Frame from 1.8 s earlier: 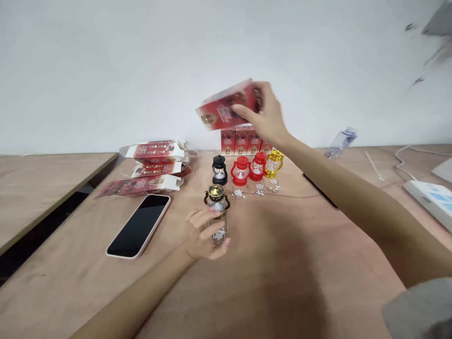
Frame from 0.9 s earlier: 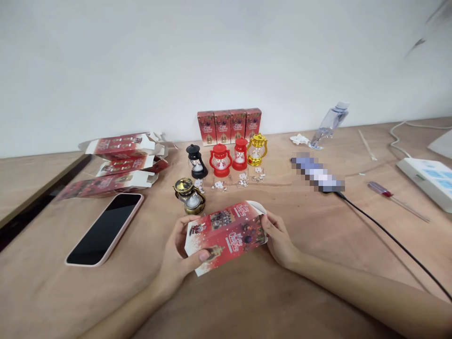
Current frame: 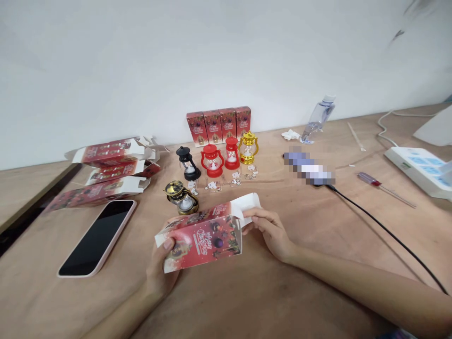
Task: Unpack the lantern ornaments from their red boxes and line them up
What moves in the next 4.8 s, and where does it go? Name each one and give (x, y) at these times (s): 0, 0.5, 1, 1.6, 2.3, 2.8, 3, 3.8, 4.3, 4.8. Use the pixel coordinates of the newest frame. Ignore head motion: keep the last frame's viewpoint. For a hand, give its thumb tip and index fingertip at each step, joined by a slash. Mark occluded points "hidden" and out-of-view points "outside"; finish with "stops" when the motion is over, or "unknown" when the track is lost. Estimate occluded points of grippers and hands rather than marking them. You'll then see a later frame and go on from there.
red Christmas lantern box: (205, 238) (207, 241) (212, 241) (204, 240) outside hidden (113, 101) (221, 119) (204, 129) (210, 152)
white lantern: hidden hidden hidden (258, 190) (217, 211) (215, 218) stops
left hand: (172, 236)/(187, 219) (178, 253)/(180, 224) (203, 269)/(189, 231) (203, 270)/(178, 239) unknown
right hand: (251, 215)/(243, 224) (245, 225)/(248, 232) (238, 227)/(236, 231) (269, 180)/(270, 188) (223, 182)/(226, 189) (225, 173)/(232, 168) (216, 159)/(209, 73) (247, 130)/(212, 95) (248, 139)/(219, 104) (241, 154)/(204, 117)

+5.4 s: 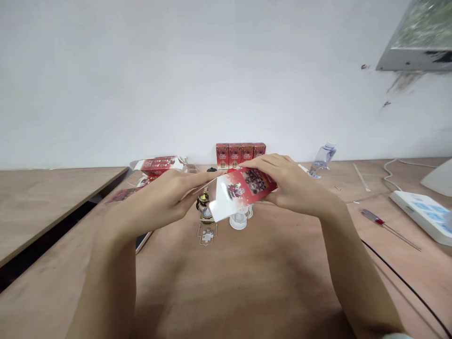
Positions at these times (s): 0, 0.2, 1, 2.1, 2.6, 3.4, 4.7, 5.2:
red Christmas lantern box: (244, 189) (245, 193) (233, 165) (161, 159) (166, 163) stops
white lantern: (240, 217) (240, 217) (240, 217) (241, 211) (242, 216) (227, 231) hidden hidden
left hand: (209, 193)/(229, 177) (202, 189)/(226, 186) (230, 177)/(241, 166) (169, 156)/(168, 148) (224, 245)/(222, 225) (230, 253)/(218, 240) (212, 209)/(201, 198) (218, 238)/(219, 232)
right hand: (257, 191)/(239, 170) (262, 193)/(240, 172) (262, 169)/(256, 172) (243, 217)/(243, 198) (255, 205)/(253, 205) (240, 237)/(240, 238) unknown

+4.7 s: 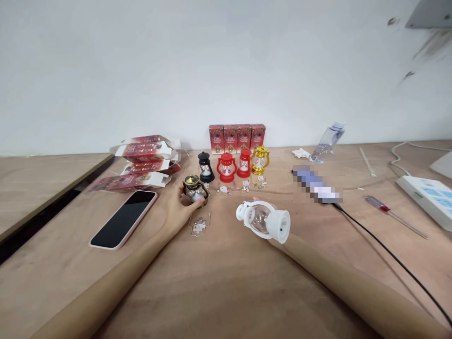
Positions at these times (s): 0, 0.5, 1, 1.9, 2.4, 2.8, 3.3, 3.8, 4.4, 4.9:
thin wire lantern handle: (200, 224) (201, 227) (195, 218) stops
small white cover and button batteries: (200, 226) (202, 230) (196, 221) (192, 219) stops
thin wire lantern handle: hidden hidden hidden hidden (245, 210) (242, 217) (246, 209) (254, 213) stops
left hand: (203, 198)/(192, 186) (210, 229)/(211, 222) (208, 226)/(208, 216) (225, 234)/(219, 218) (223, 229)/(215, 215) (225, 230)/(216, 217) (221, 226)/(212, 213) (224, 231)/(216, 219) (227, 235)/(215, 222) (222, 228)/(211, 215)

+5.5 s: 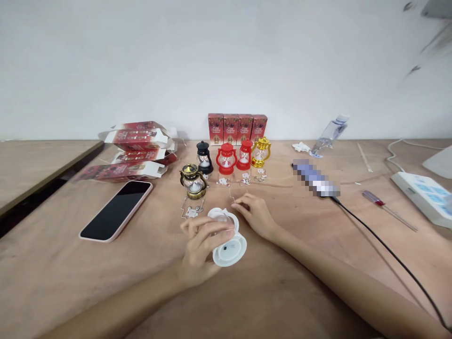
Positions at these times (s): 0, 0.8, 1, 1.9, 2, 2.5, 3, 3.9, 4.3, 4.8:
white lantern: (226, 236) (224, 234) (222, 231) (221, 226) (222, 226) (221, 226) stops
thin wire lantern handle: (232, 198) (228, 206) stops
left hand: (229, 241)/(232, 237) (221, 232)/(228, 211) (223, 233)/(221, 215) (223, 226)/(223, 215) (223, 226)/(223, 215) (223, 227)/(223, 214) (220, 227)/(218, 214) (222, 224)/(218, 211) (218, 224)/(216, 211) (219, 225)/(217, 215)
right hand: (232, 205)/(231, 210) (240, 208)/(233, 208) (229, 214)/(225, 216) (232, 227)/(229, 222) (231, 223)/(229, 217) (234, 219)/(231, 223) (235, 202)/(236, 208) (231, 225)/(228, 227) (231, 226)/(226, 226) (232, 227)/(229, 232)

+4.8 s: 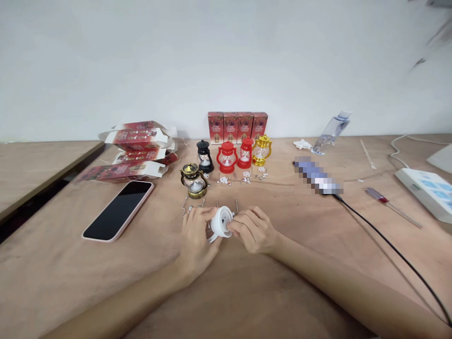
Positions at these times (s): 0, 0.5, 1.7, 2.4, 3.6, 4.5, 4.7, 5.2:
right hand: (233, 226)/(230, 231) (232, 226)/(229, 229) (231, 226)/(226, 216) (229, 228)/(224, 213) (237, 220)/(231, 213) (230, 223)/(229, 224) stops

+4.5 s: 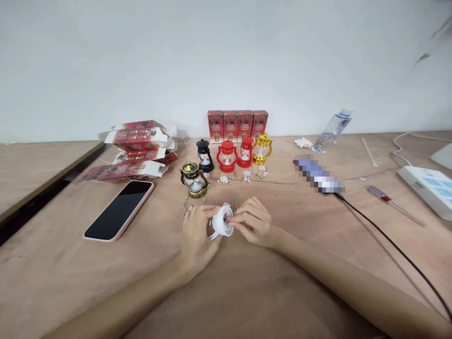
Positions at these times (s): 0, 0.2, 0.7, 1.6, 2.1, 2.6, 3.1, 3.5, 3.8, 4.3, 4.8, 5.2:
right hand: (231, 222)/(230, 223) (231, 223)/(230, 224) (231, 222)/(231, 223) (231, 221)/(232, 223) (233, 221)/(233, 225) (234, 218)/(231, 220) (232, 220)/(231, 221) (232, 218)/(231, 221) (233, 222)/(232, 222) (231, 221)/(227, 214) (232, 223)/(231, 222) (233, 222)/(230, 221)

